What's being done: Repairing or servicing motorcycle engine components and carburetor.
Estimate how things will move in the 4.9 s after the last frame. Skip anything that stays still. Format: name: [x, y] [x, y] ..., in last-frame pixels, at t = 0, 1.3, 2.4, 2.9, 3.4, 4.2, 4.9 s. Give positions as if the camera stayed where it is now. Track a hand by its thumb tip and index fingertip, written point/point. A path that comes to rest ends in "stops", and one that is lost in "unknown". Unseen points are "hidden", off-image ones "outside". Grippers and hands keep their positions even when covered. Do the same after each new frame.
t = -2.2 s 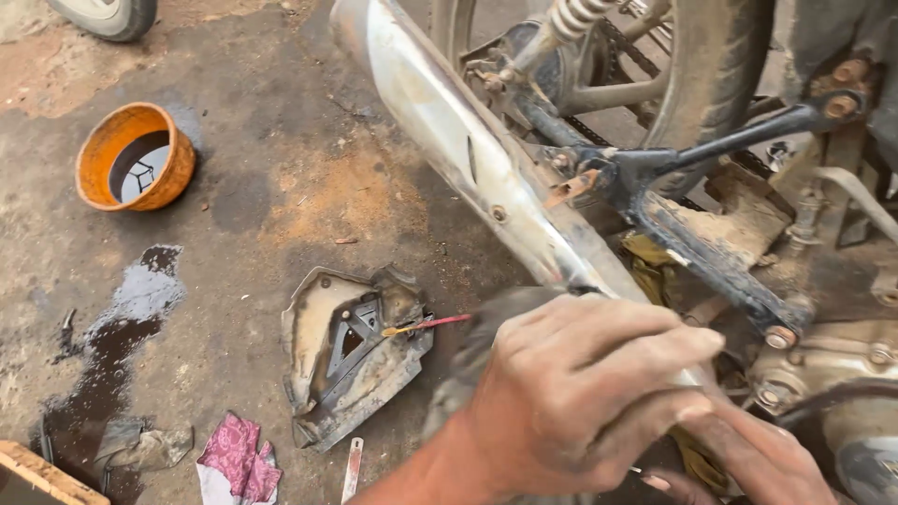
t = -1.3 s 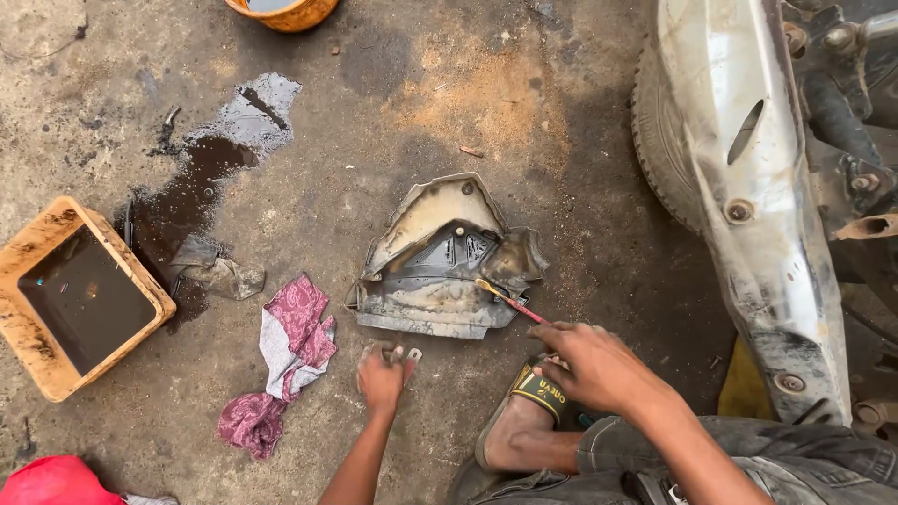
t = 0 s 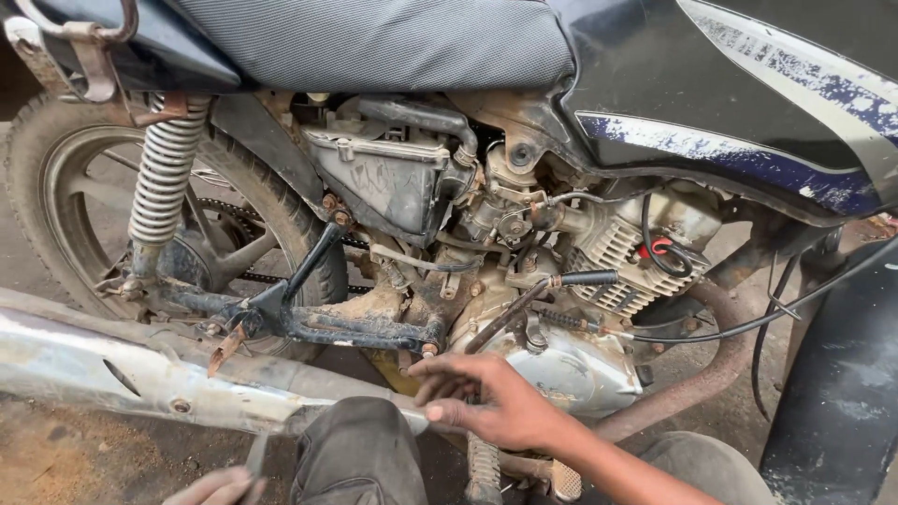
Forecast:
flat metal hacksaw blade: [254, 463] [484, 268] hidden hidden [478, 301] [486, 248] [494, 251]
left hand: [292, 463]/[280, 459] [468, 244]/[468, 248] unknown
right hand: [433, 414]/[412, 379] [493, 292]/[485, 269] unknown

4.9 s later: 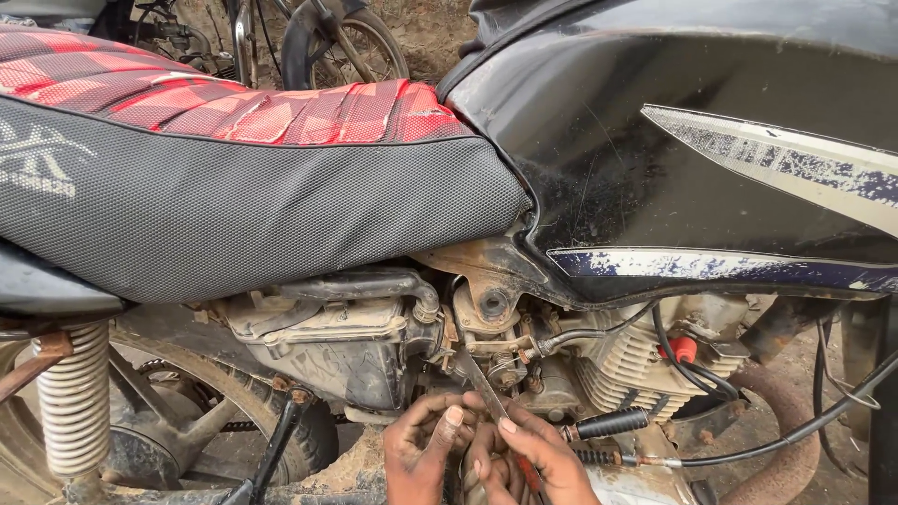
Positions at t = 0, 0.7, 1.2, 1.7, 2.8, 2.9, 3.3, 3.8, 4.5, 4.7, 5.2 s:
flat metal hacksaw blade: [495, 410] [485, 406] [487, 415] [484, 440] [495, 457] [490, 454] [524, 462] [552, 470] [538, 440] [536, 443] [557, 423]
left hand: [458, 410]/[463, 399] [454, 410]/[463, 401] [452, 413]/[460, 403] [460, 426]/[466, 419] [464, 434]/[470, 428] [466, 437]/[469, 432] [511, 475]/[502, 436] [527, 489]/[517, 436] [523, 478]/[515, 425] [526, 483]/[515, 422] outside/[541, 422]
right hand: [509, 425]/[476, 406] [491, 429]/[468, 407] [490, 445]/[472, 423] [483, 470]/[473, 433] [479, 488]/[462, 471] [471, 487]/[463, 456] outside/[484, 453] outside/[540, 443] [535, 468]/[515, 439] [532, 468]/[533, 424] [571, 462]/[547, 376]

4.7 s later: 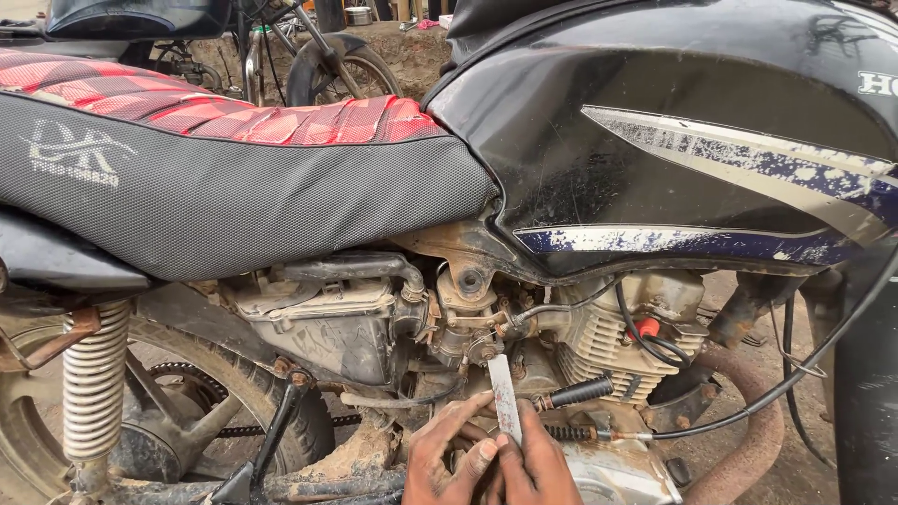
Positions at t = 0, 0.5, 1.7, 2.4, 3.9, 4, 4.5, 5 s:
flat metal hacksaw blade: [508, 411] [525, 390] [537, 379] [523, 367] [500, 349] [499, 347] [502, 351] [497, 361]
left hand: [497, 441]/[490, 394] [535, 477]/[514, 395] [520, 458]/[499, 397] [517, 457]/[499, 401] [496, 449]/[482, 398] [495, 446]/[481, 397] stops
right hand: [505, 434]/[505, 394] [538, 424]/[515, 349] [536, 397]/[524, 365] [548, 404]/[527, 356] [519, 364]/[503, 341] [528, 359]/[511, 337] [511, 362]/[504, 346] [488, 381]/[516, 392]

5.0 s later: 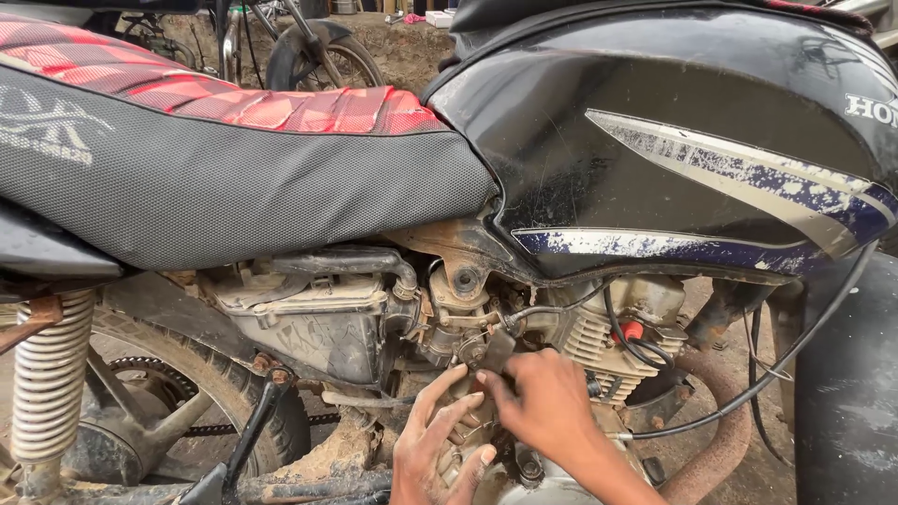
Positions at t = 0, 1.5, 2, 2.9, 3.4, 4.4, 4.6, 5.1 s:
flat metal hacksaw blade: [494, 359] [501, 379] [503, 382] [495, 386] [494, 387] [485, 383] [515, 359] [582, 327]
left hand: [488, 443]/[473, 395] [476, 369]/[472, 348] [469, 378]/[465, 357] [473, 374]/[469, 351] [471, 385]/[466, 377] [475, 389]/[472, 388] [479, 388]/[476, 377] [466, 394]/[449, 347]
right hand: [484, 378]/[512, 390] [503, 393]/[510, 367] [500, 397]/[505, 373] [499, 403]/[502, 374] [498, 406]/[497, 375] [500, 402]/[507, 376] [530, 370]/[533, 356] [598, 343]/[591, 321]

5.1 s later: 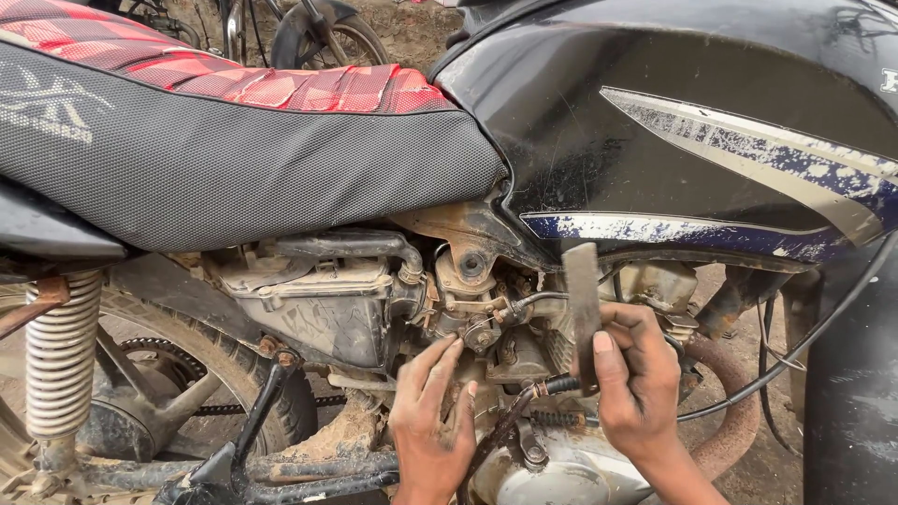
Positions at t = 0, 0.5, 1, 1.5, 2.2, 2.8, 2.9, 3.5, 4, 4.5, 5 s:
flat metal hacksaw blade: [585, 320] [613, 358] [670, 408] [635, 436] [648, 440] [657, 450] [658, 449] [664, 443] [592, 321] [546, 310] [554, 317]
left hand: [466, 385]/[450, 338] [452, 342]/[423, 325] [420, 317]/[411, 329] [449, 300]/[451, 292] [445, 307]/[431, 265] [442, 289]/[404, 267] [445, 291]/[405, 266] [461, 290]/[408, 262] [439, 286]/[425, 258] [427, 285]/[420, 265] [425, 288]/[421, 271]
right hand: [601, 336]/[595, 314] [630, 362]/[639, 347] [682, 413]/[681, 396] [645, 442]/[647, 418] [669, 450]/[665, 426] [679, 458]/[676, 431] [683, 458]/[679, 429] [692, 457]/[684, 428] [607, 321]/[605, 307] [549, 310]/[545, 295] [558, 314]/[555, 303]

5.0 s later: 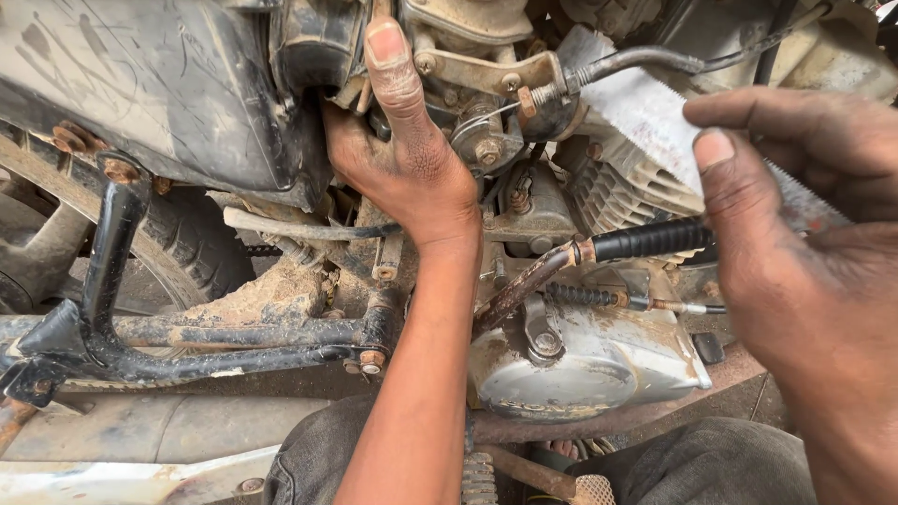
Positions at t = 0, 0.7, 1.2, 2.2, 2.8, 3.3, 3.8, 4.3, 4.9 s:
flat metal hacksaw blade: [690, 147] [691, 206] [682, 252] [422, 211] [466, 222] [415, 224] [414, 209] [440, 236] [398, 273]
left hand: [390, 54]/[390, 42] [384, 92]/[376, 113] [410, 153]/[382, 147] [392, 222]/[330, 141] [402, 240]/[339, 153] [396, 242]/[335, 145] [397, 242]/[344, 156] [399, 247]/[333, 155] [377, 258]/[339, 164]
right hand: [702, 140]/[705, 113] [723, 209]/[718, 170] [755, 272]/[748, 218] [501, 256]/[468, 197] [506, 253]/[475, 222] [465, 309]/[418, 253] [481, 287]/[442, 249] [484, 316]/[451, 285] [445, 371]/[403, 321]

